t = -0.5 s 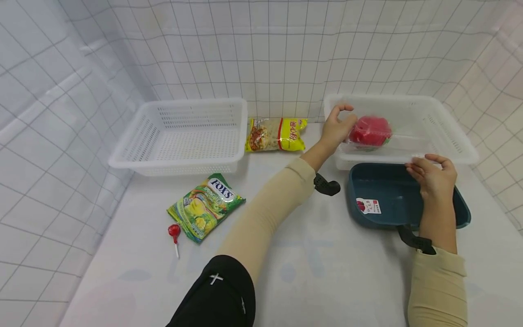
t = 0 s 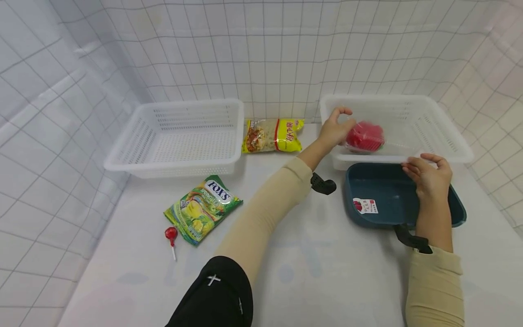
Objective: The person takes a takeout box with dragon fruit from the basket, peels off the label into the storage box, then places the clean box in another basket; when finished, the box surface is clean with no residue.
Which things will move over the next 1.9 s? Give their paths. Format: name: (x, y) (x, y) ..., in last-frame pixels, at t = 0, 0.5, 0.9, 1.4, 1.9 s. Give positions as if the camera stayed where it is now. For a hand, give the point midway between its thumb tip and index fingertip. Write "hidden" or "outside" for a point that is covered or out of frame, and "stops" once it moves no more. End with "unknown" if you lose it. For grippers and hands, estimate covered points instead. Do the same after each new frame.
left hand: (344, 117) (349, 119) (354, 125) (350, 128) (351, 129)

